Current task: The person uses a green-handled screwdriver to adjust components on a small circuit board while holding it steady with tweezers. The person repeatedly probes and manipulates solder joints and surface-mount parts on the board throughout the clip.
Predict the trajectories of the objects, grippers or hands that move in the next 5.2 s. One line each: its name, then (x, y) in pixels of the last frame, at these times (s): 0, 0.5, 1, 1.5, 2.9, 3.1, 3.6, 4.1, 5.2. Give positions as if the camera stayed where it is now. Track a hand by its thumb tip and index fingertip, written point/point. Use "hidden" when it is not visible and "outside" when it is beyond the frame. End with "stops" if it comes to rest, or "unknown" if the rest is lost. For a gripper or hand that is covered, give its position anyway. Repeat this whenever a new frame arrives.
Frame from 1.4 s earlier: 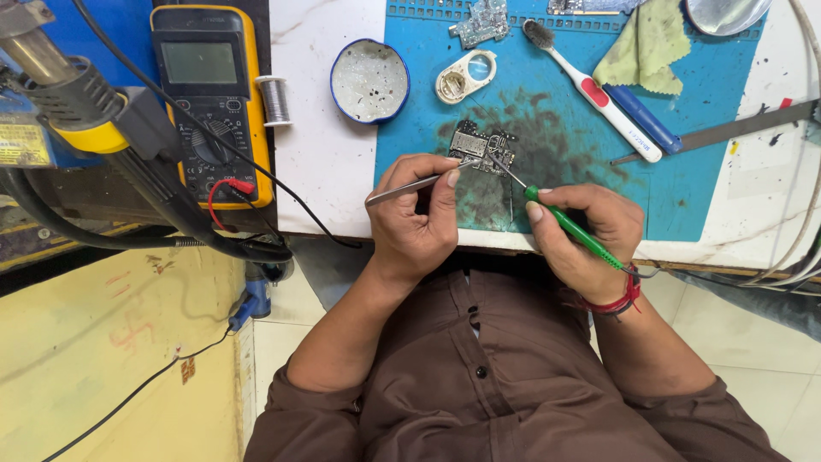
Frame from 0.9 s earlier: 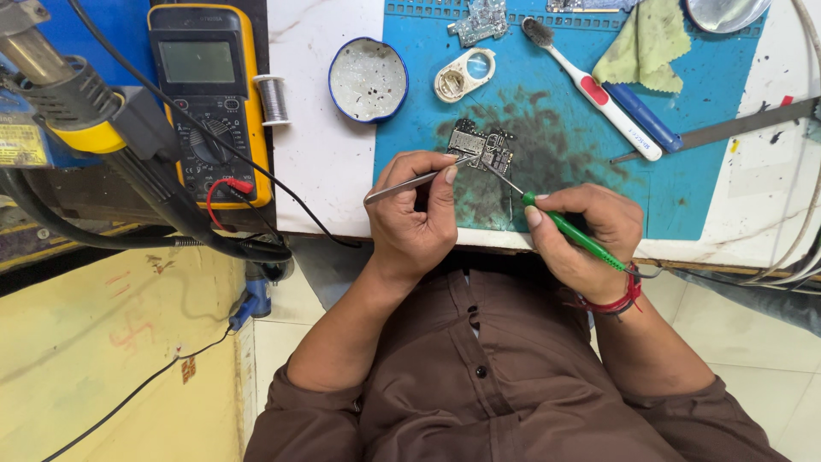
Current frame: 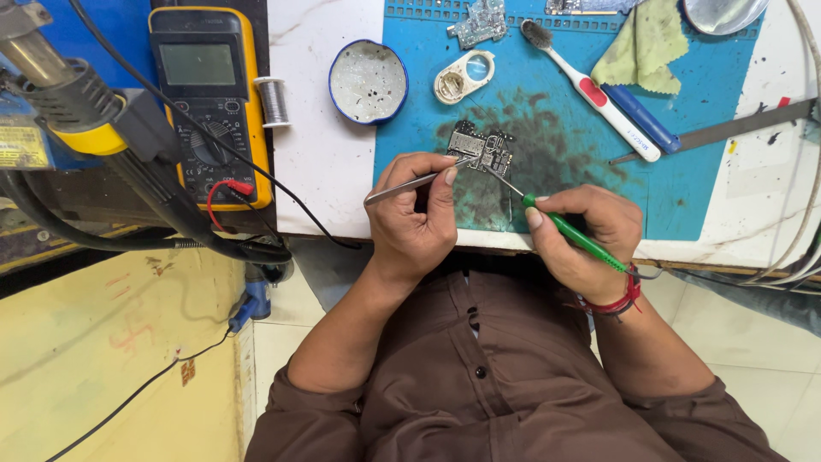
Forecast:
green-handled soldering tool: (557, 219) (570, 216) (528, 176) (550, 172) (560, 210) (560, 210) (559, 211) (560, 207) (567, 209)
metal tweezers: (417, 182) (416, 183) (397, 178) (407, 177) (425, 182) stops
small black circuit board: (480, 148) (480, 148) (485, 153) (499, 141) stops
left hand: (451, 167)/(448, 160) (449, 169)/(446, 163) (431, 172)/(423, 160) (438, 168)/(433, 159) (455, 172)/(450, 168) stops
right hand: (535, 209)/(543, 203) (549, 205)/(551, 191) (487, 186)/(506, 150) (520, 176)/(530, 140) (540, 197)/(550, 191) (539, 199)/(551, 192) (540, 198)/(550, 194) (540, 196)/(550, 188) (548, 193)/(560, 189)

